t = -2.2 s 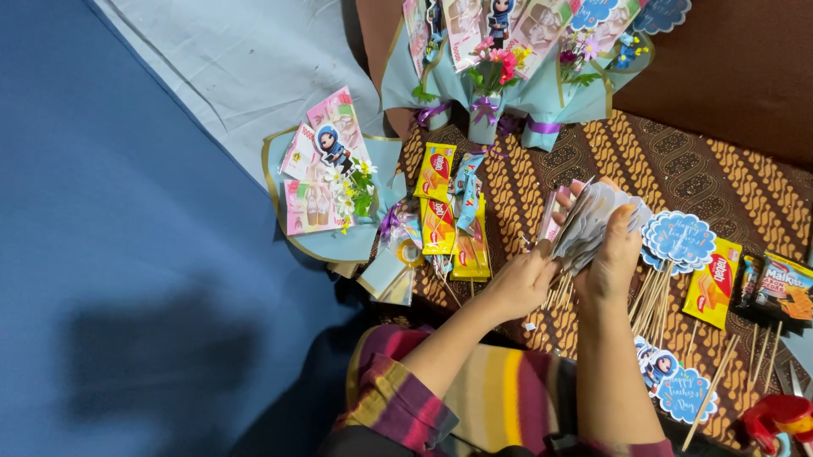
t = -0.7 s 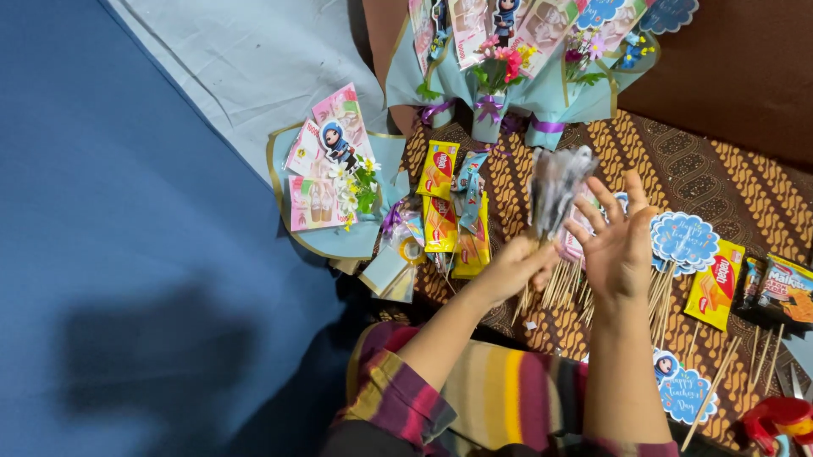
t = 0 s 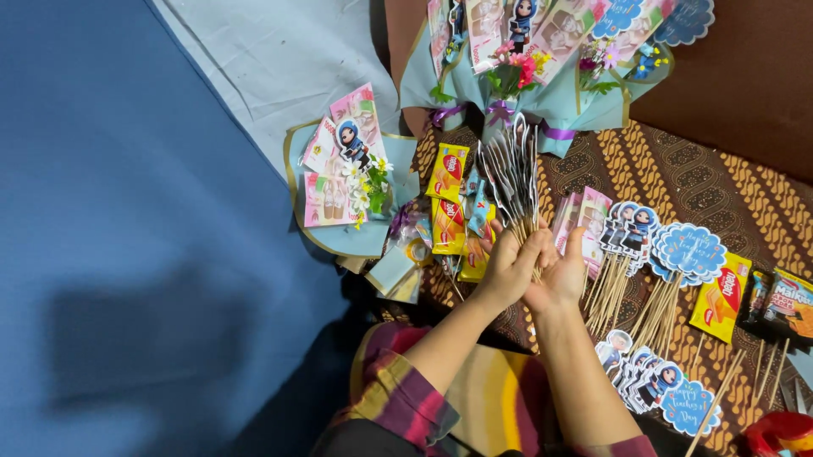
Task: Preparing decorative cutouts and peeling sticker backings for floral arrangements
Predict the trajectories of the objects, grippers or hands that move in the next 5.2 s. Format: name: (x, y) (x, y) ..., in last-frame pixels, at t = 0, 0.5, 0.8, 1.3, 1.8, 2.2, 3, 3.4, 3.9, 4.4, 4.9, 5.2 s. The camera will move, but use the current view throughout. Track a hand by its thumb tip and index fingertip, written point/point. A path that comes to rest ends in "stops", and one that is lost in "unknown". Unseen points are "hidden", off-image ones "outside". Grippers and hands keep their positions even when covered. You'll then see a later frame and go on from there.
bunch of cartoon character cutouts on sticks: (512, 184) (588, 213) (620, 253) (624, 250) (610, 237) (540, 203) (550, 216) stops
left hand: (543, 232)/(552, 229) (568, 279)/(582, 287) (585, 312)/(591, 319) (589, 296)/(594, 305) (554, 286)/(549, 275) (516, 266)/(516, 251) (539, 276)/(522, 255) (527, 272)/(526, 260) (535, 279)/(530, 265) (471, 186)/(469, 183) (452, 191)/(450, 186) (449, 219)/(450, 222)
right hand: (583, 222)/(520, 215) (650, 234)/(590, 203) (685, 245)/(615, 191) (634, 225)/(620, 209) (608, 212)/(631, 205) (679, 221)/(687, 218) (670, 219)/(672, 216) (620, 218)/(622, 215) (600, 222)/(603, 217) (534, 241)/(536, 237) (475, 256)/(482, 255) (486, 268)/(497, 263)

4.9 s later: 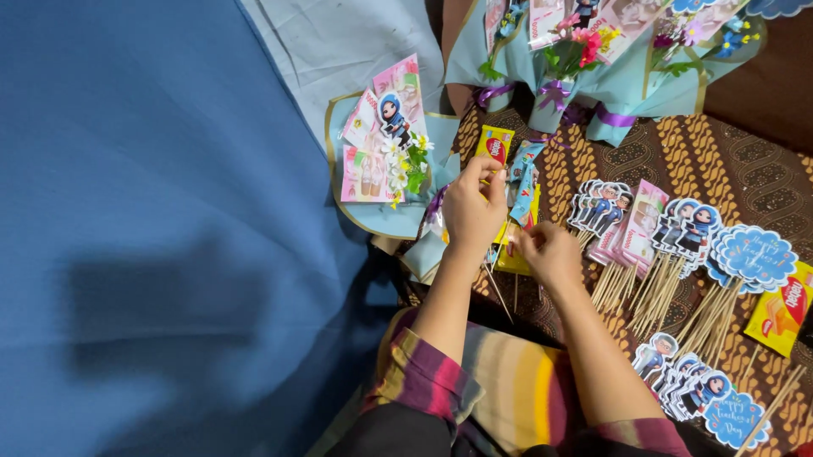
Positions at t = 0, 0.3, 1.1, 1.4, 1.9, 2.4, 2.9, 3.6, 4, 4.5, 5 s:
bunch of yellow wafer packs on sticks: (518, 235) (518, 235) (521, 231) (522, 228) (523, 231) (580, 272) (626, 274) (742, 315) outside (801, 313) (807, 310)
left hand: (501, 174)/(499, 170) (491, 204)/(491, 207) (505, 239)/(500, 225) (508, 244)/(503, 231) (507, 222)/(496, 220) (548, 231)/(517, 268) (620, 256)/(625, 239) (694, 280)/(705, 254) (625, 229)/(646, 224) stops
right hand: (514, 245)/(520, 243) (524, 258)/(536, 253) (505, 271)/(540, 232) (505, 263)/(533, 234) (526, 252)/(530, 248) (605, 315)/(603, 307) (634, 336)/(646, 308) (726, 373)/(716, 364) outside (804, 346)/(790, 344) (809, 342)/(806, 346)

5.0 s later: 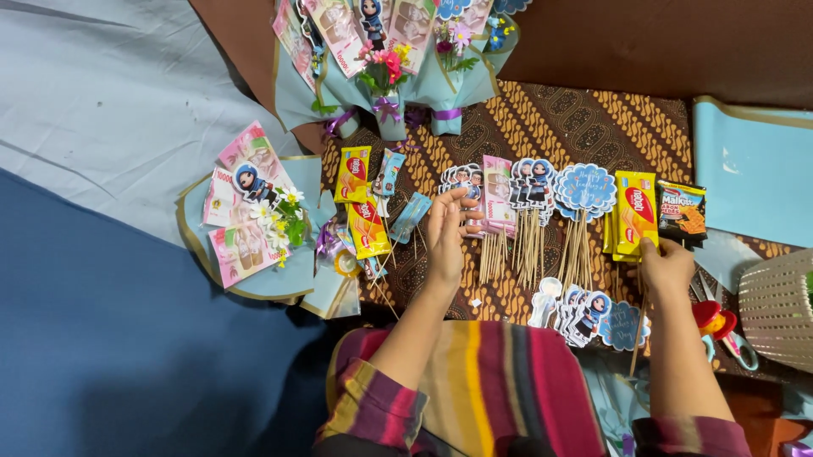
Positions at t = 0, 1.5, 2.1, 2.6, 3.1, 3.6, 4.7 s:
bunch of yellow wafer packs on sticks: (635, 215) (617, 224) stops
yellow wafer pack on a stick: (367, 228) (367, 228) (359, 214) (364, 216) (363, 216) (394, 253) (535, 210)
left hand: (454, 205)/(467, 194) (283, 199)/(287, 183) (284, 195)/(290, 179) (350, 220)/(341, 209) (346, 220)/(344, 210) (360, 236)/(357, 225) (317, 232)/(329, 232)
right hand: (647, 239)/(649, 243) (398, 244)/(399, 230) (358, 266)/(360, 236) (352, 244)/(368, 222) (366, 234)/(379, 213) (414, 266)/(416, 249) (552, 256)/(558, 226)

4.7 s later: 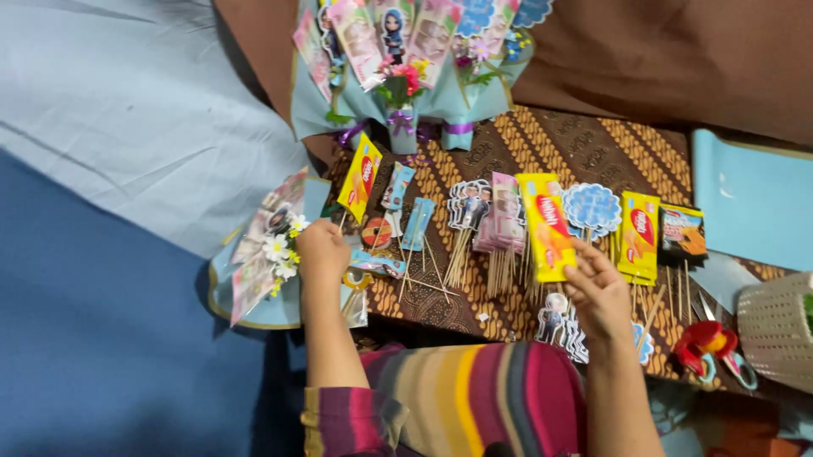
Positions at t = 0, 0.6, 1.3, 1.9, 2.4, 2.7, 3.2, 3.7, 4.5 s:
yellow wafer pack on a stick: (549, 227) (646, 234) (626, 239) stops
yellow wafer pack on a stick: (361, 178) (363, 171) (375, 159) (554, 169) (654, 228) (654, 231) hidden hidden hidden
blue-wrapped money bouquet with white flowers: (269, 254) (269, 254) (269, 254) (269, 254) (269, 254) (269, 254) (319, 272) (302, 272) (343, 154)
left hand: (328, 241)/(340, 242) (333, 240)/(341, 235) (355, 233)/(359, 232) (376, 239)/(368, 249) (378, 235)/(364, 252) (377, 235)/(365, 251) (409, 252)/(397, 255) (489, 420)/(493, 410) (328, 224)/(283, 206)
right hand: (564, 274)/(570, 244) (659, 265)/(667, 257) (397, 214)/(390, 219) (544, 211)/(548, 215) (663, 256)/(677, 253) (661, 250)/(684, 247) (360, 287)/(332, 224) (386, 239)/(358, 229) (339, 128)/(344, 79)

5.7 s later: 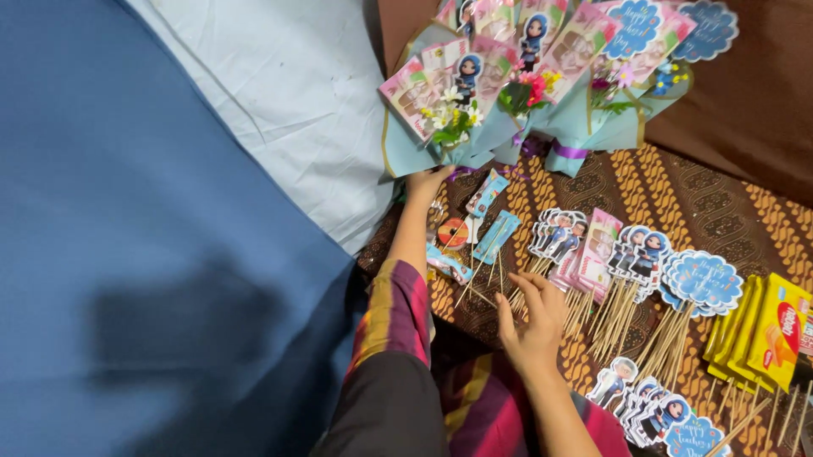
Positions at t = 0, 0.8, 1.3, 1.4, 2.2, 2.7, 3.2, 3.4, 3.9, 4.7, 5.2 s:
blue-wrapped money bouquet with white flowers: (447, 117) (475, 197) (471, 173) (475, 171) (454, 123) stops
small brown block: (383, 377) (383, 377) (386, 370) (394, 377) (325, 384) (323, 348) (386, 230) (390, 240) stops
stack of light blue paper pieces: (395, 290) (395, 290) (395, 290) (395, 290) (395, 290) (395, 290) (395, 290) (399, 288) (396, 286) (386, 236) (386, 220)
clear plastic bag: (411, 282) (411, 282) (411, 282) (411, 282) (411, 282) (411, 282) (411, 282) (411, 282) (411, 282) (411, 282) (398, 271)
left hand: (453, 166)/(437, 154) (383, 259)/(368, 233) (381, 398)/(383, 377) (376, 398)/(392, 370) (334, 398)/(316, 368) (346, 357)/(307, 329) (401, 236)/(369, 218) (406, 297)/(372, 250) (402, 313)/(370, 282) (408, 265)/(350, 245) (386, 294)/(389, 289)
right hand: (501, 294)/(512, 277) (486, 206)/(546, 173) (492, 171)/(489, 174) (496, 176)/(494, 177) (478, 91)/(493, 84) (457, 115)/(482, 76) (526, 292)/(550, 261) (568, 350)/(598, 326) (544, 379)/(570, 350) (548, 362)/(568, 339) (549, 361)/(571, 335)

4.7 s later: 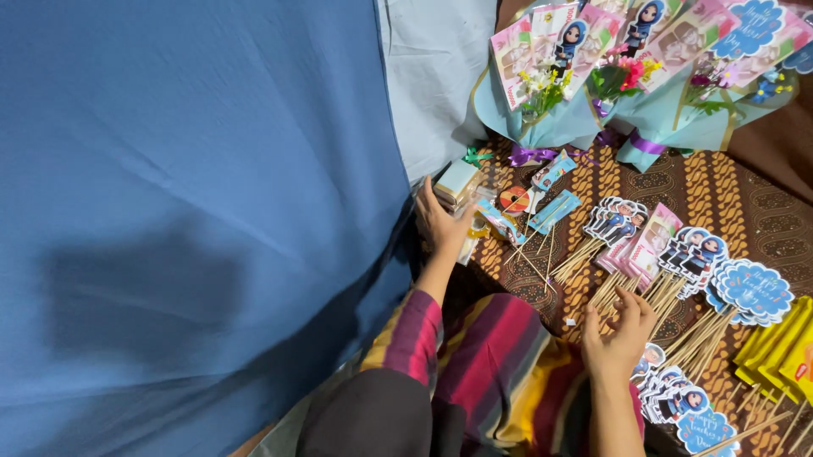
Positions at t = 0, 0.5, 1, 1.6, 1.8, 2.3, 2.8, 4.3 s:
clear plastic bag: (473, 231) (455, 219) (449, 206) stops
blue snack bar on a stick: (499, 221) (499, 221) (499, 221) (499, 221) (492, 224) (516, 214) (495, 171) (505, 181)
pair of blue snack bars on sticks: (553, 212) (553, 212) (553, 212) (553, 212) (553, 212) (553, 212) (551, 208) (576, 201)
left hand: (475, 205)/(428, 176) (439, 237)/(442, 234) (429, 218)/(423, 219) (496, 257)/(493, 250) (475, 241)/(476, 235) (525, 236)/(515, 222) (508, 181)/(498, 173) (518, 186)/(519, 182)
right hand: (592, 306)/(615, 289) (593, 306)/(618, 288) (590, 305)/(617, 288) (519, 270)/(524, 266) (514, 274)/(516, 276) (522, 284)/(525, 281) (528, 257)/(532, 256) (549, 241)/(553, 247)

